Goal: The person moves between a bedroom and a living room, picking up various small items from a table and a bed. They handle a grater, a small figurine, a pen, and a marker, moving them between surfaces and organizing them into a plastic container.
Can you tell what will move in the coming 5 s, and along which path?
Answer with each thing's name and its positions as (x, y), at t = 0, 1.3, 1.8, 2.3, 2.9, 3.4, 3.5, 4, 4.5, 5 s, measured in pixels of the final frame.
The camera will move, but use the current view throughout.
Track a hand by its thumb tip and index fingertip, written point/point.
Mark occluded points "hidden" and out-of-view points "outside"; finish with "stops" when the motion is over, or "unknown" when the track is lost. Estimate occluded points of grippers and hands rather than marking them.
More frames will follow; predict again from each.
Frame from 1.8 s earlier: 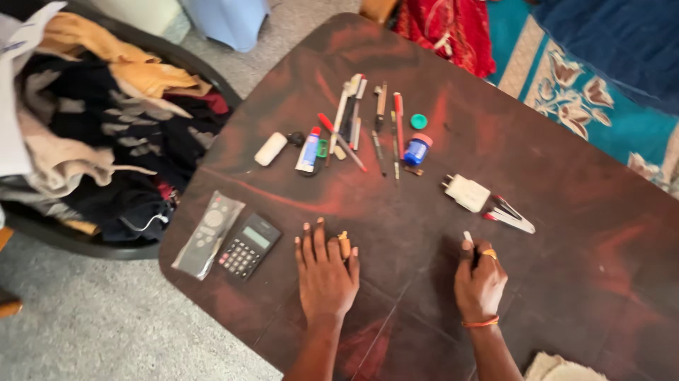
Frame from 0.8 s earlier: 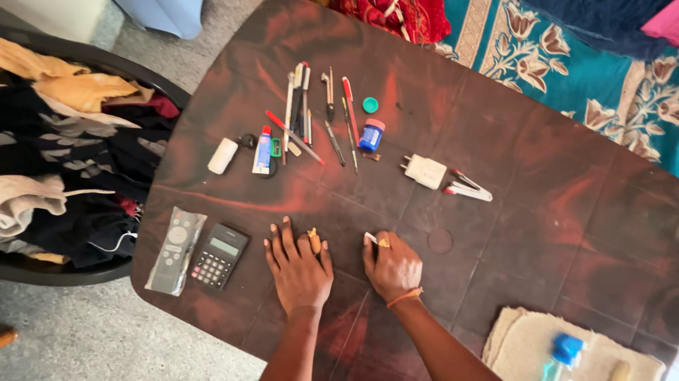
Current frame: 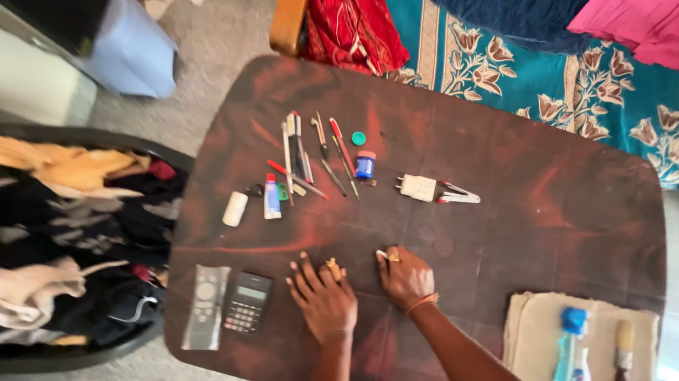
small tan figurine: (333, 270) (411, 294) (474, 365) outside outside outside outside outside outside outside
black pen with white cap: (382, 255) (482, 360) outside outside outside outside outside outside outside outside
left hand: (343, 270)/(323, 266) (413, 299)/(403, 292) (484, 373)/(472, 354) outside outside outside outside outside outside outside
right hand: (377, 253)/(388, 257) (489, 354)/(476, 351) outside outside outside outside outside outside outside outside

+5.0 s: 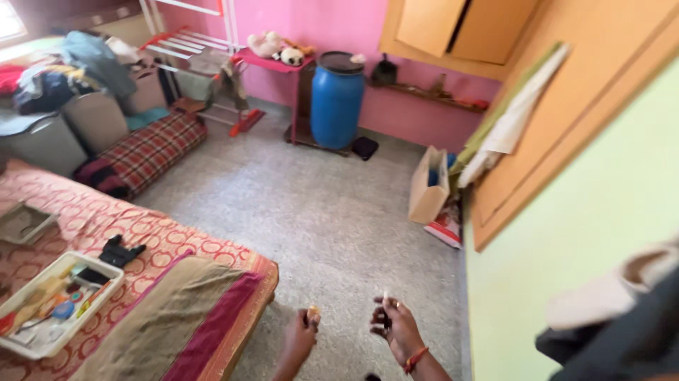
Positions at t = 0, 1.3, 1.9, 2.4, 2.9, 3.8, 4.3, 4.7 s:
small tan figurine: (313, 314) (287, 167) (220, 167) (199, 163) (170, 162) (103, 188) (80, 158) (71, 160)
black pen with white cap: (385, 303) (327, 138) (254, 123) (219, 108) (189, 104) (84, 116) (49, 115) (55, 114)
left hand: (318, 315)/(314, 317) (292, 165)/(286, 169) (224, 162)/(218, 171) (202, 158)/(199, 166) (175, 157)/(172, 162) (104, 181)/(102, 189) (78, 154)/(84, 157) (70, 153)/(75, 163)
right hand: (386, 300)/(376, 301) (326, 136)/(321, 141) (254, 121)/(250, 127) (218, 106)/(215, 113) (188, 102)/(185, 109) (82, 114)/(82, 120) (41, 114)/(46, 119) (51, 113)/(54, 116)

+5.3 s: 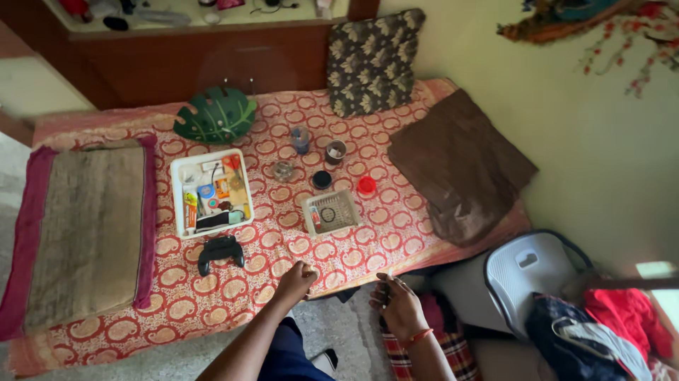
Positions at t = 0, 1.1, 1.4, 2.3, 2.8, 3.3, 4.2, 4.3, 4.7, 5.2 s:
small tan figurine: (309, 269) (265, 228) (257, 238) (299, 176) (300, 164) (302, 161) (291, 160) stops
black pen with white cap: (387, 285) (313, 213) (304, 205) (327, 191) (333, 160) (324, 162) (306, 170) (306, 167) (308, 162) (315, 162)
left hand: (317, 274)/(310, 270) (271, 238)/(270, 233) (264, 240)/(258, 239) (306, 180)/(309, 177) (296, 156)/(303, 160) (297, 154)/(300, 165) (285, 156)/(288, 163) (285, 159)/(286, 166) (282, 162)/(284, 171) (280, 160)/(287, 166)
right hand: (391, 279)/(381, 278) (314, 212)/(307, 213) (304, 204)/(299, 205) (329, 192)/(321, 193) (312, 163)/(314, 159) (300, 167)/(306, 150) (295, 165)/(291, 148) (299, 165)/(290, 146) (293, 165)/(288, 148) (293, 161)/(300, 153)

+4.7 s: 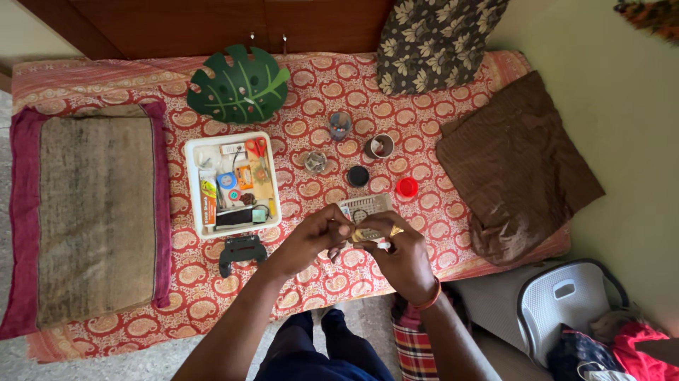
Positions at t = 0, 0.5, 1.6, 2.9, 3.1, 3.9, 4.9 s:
small tan figurine: (359, 234) (351, 223) (354, 219) (358, 219) (358, 217) (357, 220) (335, 207)
black pen with white cap: (385, 246) (388, 236) (369, 250) (373, 261) (372, 260) (385, 249) (353, 225)
left hand: (346, 228)/(344, 234) (342, 221)/(347, 222) (348, 221)/(351, 221) (355, 222)/(353, 222) (355, 222)/(351, 223) (352, 222)/(350, 223) (332, 209)/(335, 213)
right hand: (363, 242)/(360, 222) (360, 228)/(369, 218) (347, 239)/(357, 229) (354, 241)/(362, 231) (355, 241)/(362, 230) (363, 239)/(370, 215) (336, 221)/(336, 224)

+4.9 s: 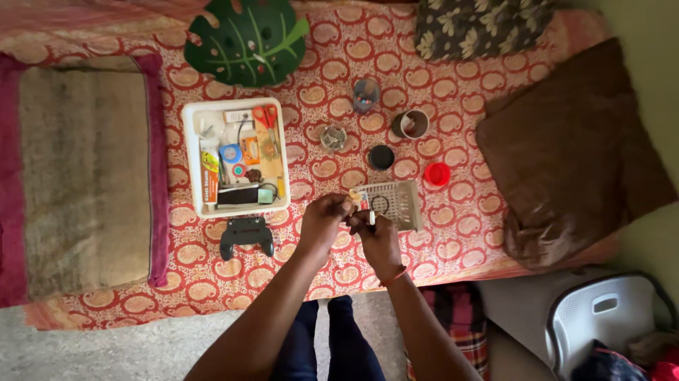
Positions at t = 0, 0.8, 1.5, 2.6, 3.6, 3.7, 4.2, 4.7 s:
small tan figurine: (352, 201) (341, 194) (345, 192) (341, 190) (322, 186) (314, 183) (267, 182) (269, 180)
black pen with white cap: (372, 223) (345, 216) (344, 215) (391, 206) (345, 192) (342, 193) (320, 195) (305, 200)
left hand: (349, 203)/(352, 208) (340, 200)/(341, 196) (343, 197)/(344, 196) (342, 184)/(340, 191) (320, 192)/(318, 186) (315, 187)/(308, 187) (264, 180)/(262, 178) (261, 193)/(257, 185)
right hand: (353, 218)/(352, 220) (346, 215)/(349, 206) (352, 210)/(352, 210) (390, 209)/(384, 212) (344, 195)/(343, 193) (341, 195)/(341, 192) (319, 198)/(318, 195) (303, 204)/(304, 198)

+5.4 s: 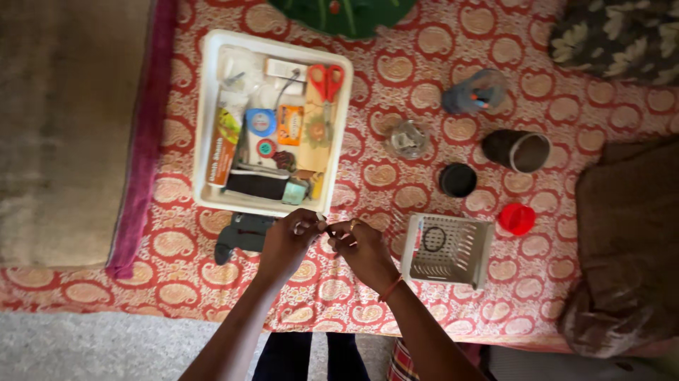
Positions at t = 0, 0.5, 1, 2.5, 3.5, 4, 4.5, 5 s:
black pen with white cap: (331, 230) (387, 207) (509, 103) hidden hidden hidden hidden hidden
left hand: (323, 225)/(319, 228) (363, 209)/(361, 200) (350, 215)/(350, 212) (312, 316)/(315, 289) outside outside unknown
right hand: (333, 239)/(330, 229) (392, 220)/(391, 215) (519, 106)/(523, 101) (600, 315)/(566, 291) outside outside unknown

